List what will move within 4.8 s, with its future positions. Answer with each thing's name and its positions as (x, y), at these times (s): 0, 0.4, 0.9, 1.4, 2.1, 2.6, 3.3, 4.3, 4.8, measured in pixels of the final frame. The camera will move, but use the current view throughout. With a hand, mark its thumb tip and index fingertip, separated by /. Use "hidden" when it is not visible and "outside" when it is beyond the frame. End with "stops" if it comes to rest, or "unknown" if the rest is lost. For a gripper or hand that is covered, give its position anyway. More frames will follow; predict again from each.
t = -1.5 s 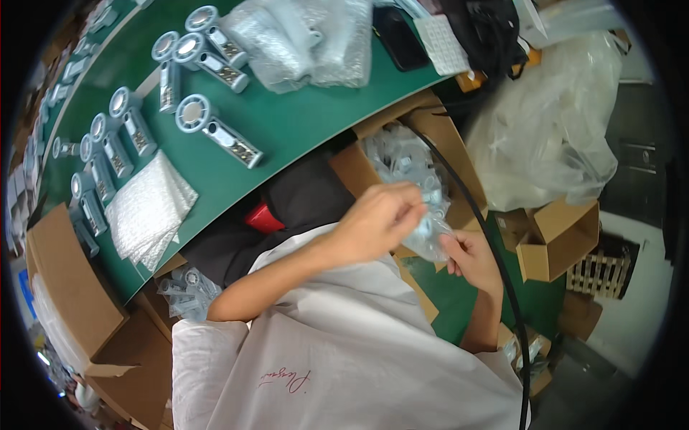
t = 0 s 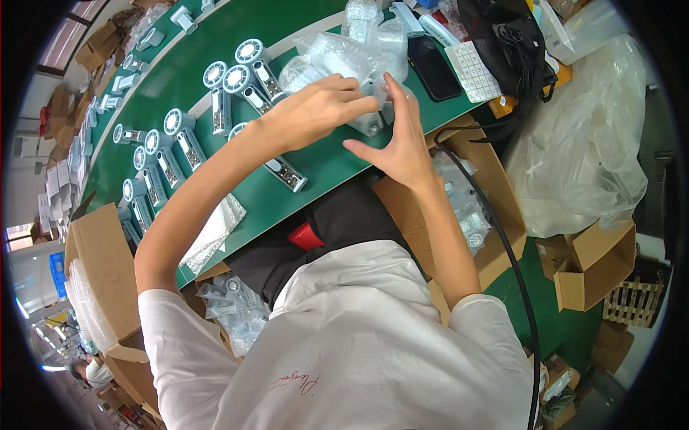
bunch of bubble-wrapped fans: (344, 77) (355, 93) (421, 213) (499, 231) hidden hidden hidden hidden hidden
bubble-wrapped fan: (363, 19) (363, 19) (362, 64) (366, 44) (439, 220) (472, 205) hidden hidden hidden
light blue handheld fan: (129, 134) (129, 134) (129, 134) (129, 134) (129, 134) (129, 134) (160, 77) (272, 174) (250, 185)
left hand: (350, 114)/(365, 107) (382, 142)/(398, 134) (362, 69)/(382, 46) (351, 38)/(368, 26) (435, 250)/(441, 244) (178, 58)/(174, 55) (171, 77)/(171, 69) (224, 222)/(217, 222) (226, 232)/(222, 235)
right hand: (361, 122)/(382, 83) (374, 144)/(393, 104) (447, 241)/(455, 232) (509, 241)/(512, 249) (453, 220)/(434, 221) (464, 197)/(473, 187) (355, 220)/(348, 211) (323, 208)/(257, 182) (276, 211)/(270, 151)

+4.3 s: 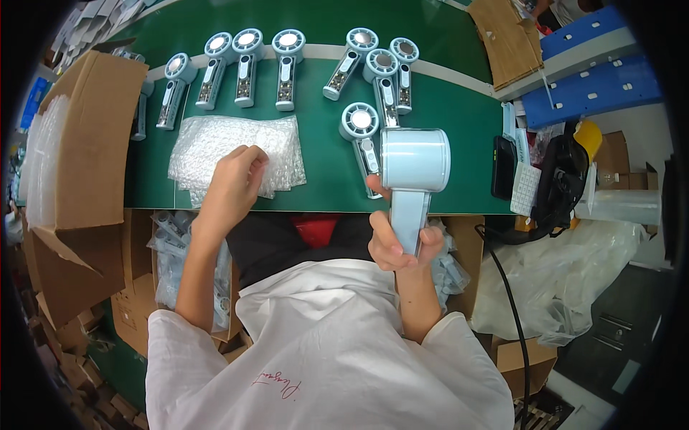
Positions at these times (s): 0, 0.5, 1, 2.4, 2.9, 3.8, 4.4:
light blue handheld fan: (412, 185) (362, 170) (358, 161) (340, 147) (462, 224) (480, 125) (485, 124)
bubble wrap bag: (237, 150) (234, 158) (231, 159) (323, 107) (462, 226) (475, 129) (484, 128)
left hand: (267, 175)/(261, 170) (260, 185)/(253, 186) (266, 186)/(258, 190) (350, 209)/(347, 212) (472, 202)/(463, 213) (275, 164)/(261, 161) (269, 160)/(261, 165)
right hand: (426, 236)/(369, 173) (363, 208)/(385, 152) (397, 182)/(336, 180) (380, 182)/(360, 157) (468, 218)/(436, 209) (474, 131)/(483, 114) (411, 87)/(422, 87)

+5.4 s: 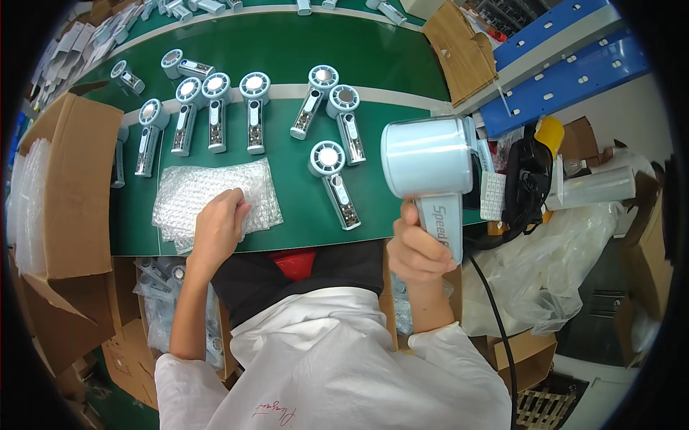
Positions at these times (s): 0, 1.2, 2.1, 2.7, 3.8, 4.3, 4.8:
light blue handheld fan: (433, 181) (252, 219) (434, 210) (427, 146) (415, 163) stops
bubble wrap bag: (215, 197) (204, 203) (435, 214) (426, 147) (417, 165) stops
light blue handheld fan: (186, 66) (186, 66) (186, 66) (245, 61) (287, 204) (335, 235) (272, 203)
bubble wrap bag: hidden hidden (219, 202) (219, 202) (204, 204) (207, 200) (200, 206)
left hand: (244, 209)/(236, 211) (235, 195)/(231, 203) (400, 139)/(380, 148) (219, 66)/(239, 42) (262, 209)/(253, 193) (251, 217)/(242, 217) (239, 224)/(237, 221)
right hand: (440, 203)/(402, 212) (283, 237)/(268, 208) (463, 195)/(446, 203) (443, 157)/(436, 152) (295, 245)/(302, 185) (342, 280)/(298, 234) (292, 240)/(290, 206)

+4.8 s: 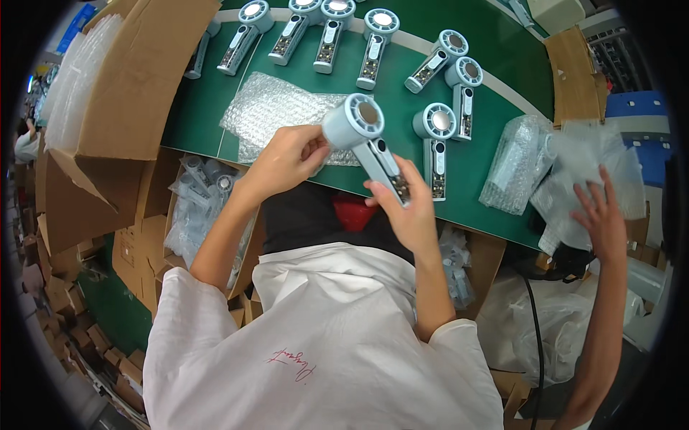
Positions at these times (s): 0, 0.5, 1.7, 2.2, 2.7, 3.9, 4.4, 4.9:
light blue handheld fan: (366, 145) (322, 132) (549, 95) (519, 99) (505, 119) stops
bubble wrap bag: (282, 120) (293, 118) (552, 91) (519, 99) (509, 116) stops
bubble wrap bag: hidden (553, 230) (553, 230) (531, 228) (545, 285) (301, 123) stops
bunch of bubble wrap bags: hidden (596, 172) (590, 182) (557, 167) (556, 170) (536, 194) (584, 189) (262, 119)
left hand: (318, 153)/(318, 149) (281, 108)/(282, 116) (589, 45)/(576, 48) (538, 77)/(532, 80) (552, 147)/(557, 112) (258, 143)/(247, 130) (357, 211)/(360, 190) (229, 156)/(205, 129)
right hand: (369, 190)/(381, 155) (346, 171)/(354, 139) (586, 211)/(589, 199) (534, 240)/(554, 242) (552, 295)/(556, 288) (530, 207)/(532, 216) (581, 224)/(580, 225) (305, 125)/(314, 113)

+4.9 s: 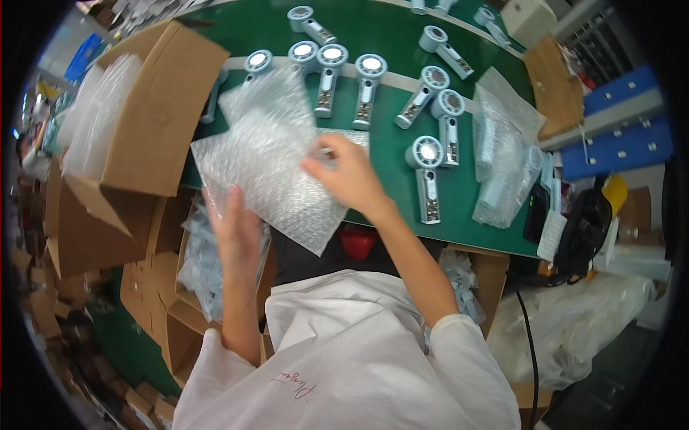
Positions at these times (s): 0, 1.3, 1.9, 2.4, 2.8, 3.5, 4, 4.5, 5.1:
light blue handheld fan: (445, 51) (494, 50) (523, 93) (509, 80) (404, 156) (382, 181) (402, 205) (347, 183) (339, 180)
bubble wrap bag: (509, 100) (509, 100) (510, 101) (469, 71) (341, 173) (298, 147) (306, 153) (301, 144) (283, 138)
bunch of bubble wrap bags: (269, 161) (286, 143) (274, 144) (251, 145) stops
left hand: (242, 195)/(218, 171) (334, 200)/(340, 157) (357, 184)/(356, 144) (366, 203)/(351, 133) (313, 183)/(314, 152) (312, 196)/(317, 184) (324, 194)/(327, 182) (314, 163)/(313, 160) (323, 171)/(323, 164)
right hand: (307, 165)/(315, 154) (495, 68)/(503, 63) (513, 111)/(523, 96) (467, 99)/(475, 76) (378, 191)/(397, 159) (386, 214)/(399, 174) (401, 227)/(387, 190) (366, 212)/(368, 181) (364, 211)/(357, 172)

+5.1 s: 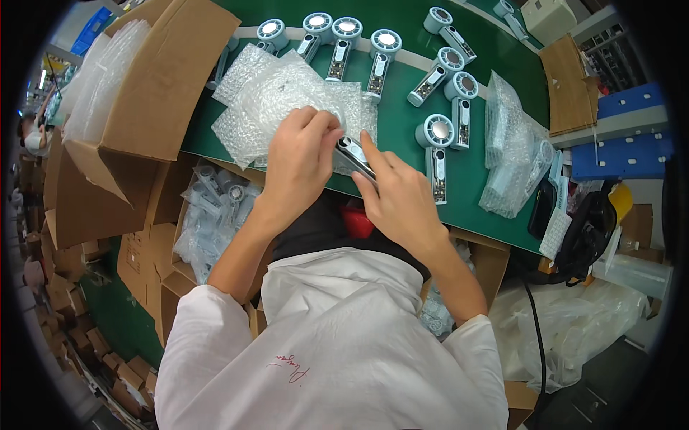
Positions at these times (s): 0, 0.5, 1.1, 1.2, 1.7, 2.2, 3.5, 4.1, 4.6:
light blue handheld fan: (350, 150) (407, 172) (475, 219) (491, 240) (571, 127) (565, 110) hidden (546, 135) (546, 135)
bubble wrap bag: (296, 102) (395, 111) (460, 149) (480, 166) (574, 133) (563, 105) hidden (546, 136) (546, 136)
light blue handheld fan: (449, 32) (449, 32) (449, 32) (449, 32) (449, 32) (449, 32) (543, 52) (452, 178) (467, 198)
bunch of bubble wrap bags: (250, 107) (250, 107) (250, 107) (250, 107) (250, 107) (250, 107) (280, 112) (314, 120) (325, 121)
left hand: (334, 139)/(335, 132) (366, 165)/(366, 162) (444, 244)/(450, 239) (467, 260)/(472, 255) (572, 102)/(559, 109) (579, 165)/(574, 161) (341, 147)/(335, 143) (277, 126)/(274, 112) (393, 164)/(388, 150)
right hand: (372, 185)/(369, 145) (430, 213)/(413, 180) (465, 247)/(452, 214) (489, 255)/(471, 223) (596, 141)/(592, 162) (576, 151)/(563, 130) (542, 61)/(533, 62) (464, 203)/(452, 182) (467, 218)/(447, 207)

